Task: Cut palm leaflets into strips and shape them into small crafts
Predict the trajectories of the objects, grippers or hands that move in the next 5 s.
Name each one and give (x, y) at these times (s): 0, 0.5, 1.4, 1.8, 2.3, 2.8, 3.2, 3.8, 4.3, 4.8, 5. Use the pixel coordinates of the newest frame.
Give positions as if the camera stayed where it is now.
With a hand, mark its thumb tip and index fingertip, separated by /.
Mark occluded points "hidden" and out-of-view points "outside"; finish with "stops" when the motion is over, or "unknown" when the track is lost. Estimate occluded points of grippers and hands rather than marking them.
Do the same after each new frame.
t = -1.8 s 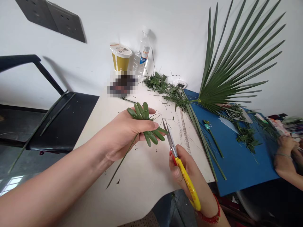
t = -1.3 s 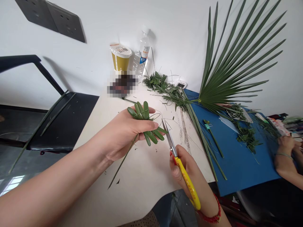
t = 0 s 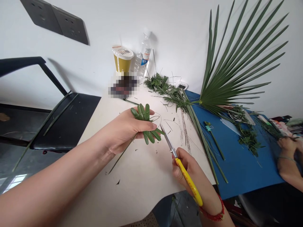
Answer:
scissors with yellow and red handles: (177, 160) (180, 157) (198, 128) (194, 136) (171, 168) (167, 171) (167, 171) (178, 160) (182, 154) (193, 153) (193, 151)
woven palm leaf dragonfly: (146, 124) (145, 122) (163, 121) (163, 124) (152, 113) (148, 112) (148, 113) (149, 108) (140, 103) (148, 103) (151, 107)
left hand: (160, 125)/(153, 114) (157, 123)/(152, 115) (150, 101)/(163, 116) (169, 130)/(161, 113) (159, 122)/(145, 102) (157, 119)/(144, 104) (157, 120)/(145, 107) (155, 117)/(142, 98) (146, 109)/(133, 91) (152, 109)/(139, 86) (151, 112)/(143, 84)
right hand: (170, 166)/(178, 167) (173, 165)/(179, 167) (176, 128)/(182, 133) (170, 133)/(181, 134) (162, 172)/(168, 172) (157, 177)/(166, 178) (158, 177)/(168, 179) (168, 167)/(171, 165) (170, 158)/(178, 165) (186, 159)/(189, 162) (186, 158)/(187, 159)

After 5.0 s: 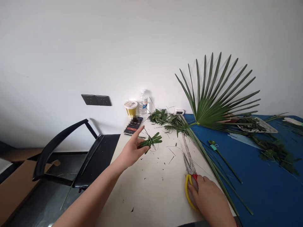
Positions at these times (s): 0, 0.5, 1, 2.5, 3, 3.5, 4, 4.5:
woven palm leaf dragonfly: (151, 142) (143, 137) (136, 137) (159, 142) (165, 136) (157, 134) (147, 131) (145, 129)
left hand: (150, 146)/(144, 127) (142, 141)/(138, 123) (134, 141)/(131, 124) (158, 146)/(153, 129) (158, 136)/(153, 129) (156, 139)/(153, 138) (145, 133)/(143, 135) (144, 131)/(140, 136)
right hand: (193, 184)/(195, 185) outside/(107, 216) (153, 150)/(154, 137) (174, 134)/(171, 134) (171, 133)/(168, 136) (163, 131)/(160, 134) (158, 133)/(158, 129) (152, 149)/(154, 148)

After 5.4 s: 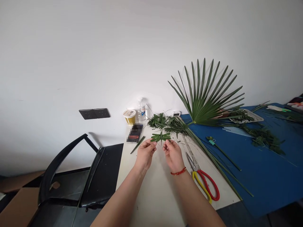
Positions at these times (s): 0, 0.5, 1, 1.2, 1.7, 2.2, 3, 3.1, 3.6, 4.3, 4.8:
woven palm leaf dragonfly: (161, 137) (159, 138) (156, 141) (156, 141) (156, 142) (157, 142) (156, 142) stops
left hand: (156, 142)/(154, 140) (159, 142)/(156, 144) (160, 143)/(157, 144) (161, 144)/(156, 144) stops
right hand: (166, 140)/(168, 142) (164, 141)/(165, 143) (161, 144)/(163, 145) stops

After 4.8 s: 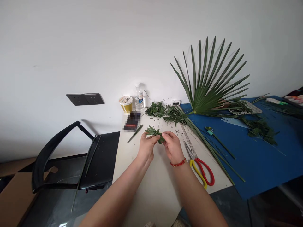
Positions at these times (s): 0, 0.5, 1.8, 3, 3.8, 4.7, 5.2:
scissors with yellow and red handles: (194, 160) (194, 160) (194, 160) (194, 160) (194, 160) (180, 145) (180, 143)
left hand: (160, 136)/(152, 132) (160, 136)/(152, 132) (160, 136)/(151, 132) (155, 132)/(153, 133) (149, 130)/(147, 132) (154, 132)/(152, 133) (155, 132)/(152, 133)
right hand: (163, 134)/(164, 136) (162, 134)/(164, 136) (162, 133)/(163, 135) (164, 132)/(165, 135) (198, 169)/(199, 168) (177, 152)/(183, 151) (177, 150)/(183, 150)

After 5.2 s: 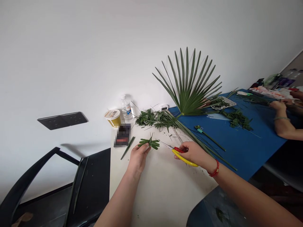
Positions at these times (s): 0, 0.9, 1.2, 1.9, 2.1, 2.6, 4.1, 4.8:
scissors with yellow and red handles: (175, 149) (175, 150) (175, 151) (178, 160) (174, 162) stops
left hand: (148, 143)/(146, 144) (149, 144)/(147, 144) (149, 144)/(146, 144) (144, 143)/(143, 144) (145, 143)/(143, 144) (148, 143)/(147, 144) (146, 143)/(141, 138) (154, 145)/(150, 142)
right hand: (173, 157)/(180, 155) (174, 157)/(181, 155) (174, 157)/(182, 156) (181, 165)/(183, 166) (179, 169)/(180, 167) (151, 141)/(149, 140) (153, 122)/(153, 121) (203, 143)/(201, 144)

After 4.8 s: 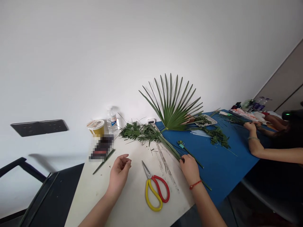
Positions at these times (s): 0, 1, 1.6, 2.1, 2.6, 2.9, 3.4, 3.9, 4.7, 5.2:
long palm leaflet: (180, 160) (208, 169) (138, 169) (133, 170) (128, 174) (130, 170) (150, 154) (174, 149) (176, 156) (176, 156)
shorter palm leaflet: hidden hidden hidden hidden hidden hidden hidden hidden (179, 142) (161, 147)
left hand: (131, 160)/(128, 156) (136, 162)/(135, 161) (142, 165)/(138, 172) (134, 160)/(133, 165) (134, 162)/(132, 169) (136, 163)/(136, 171) (139, 163)/(141, 165) (142, 164)/(143, 164) (141, 165)/(142, 164) (141, 165)/(144, 167)
right hand: (183, 160)/(181, 161) (212, 185)/(214, 182) (141, 183)/(145, 179) (141, 188)/(143, 191) (137, 185)/(139, 184) (135, 162)/(135, 163) (156, 148)/(156, 152) (175, 143)/(174, 142) (183, 144)/(184, 148) (165, 166)/(166, 169)

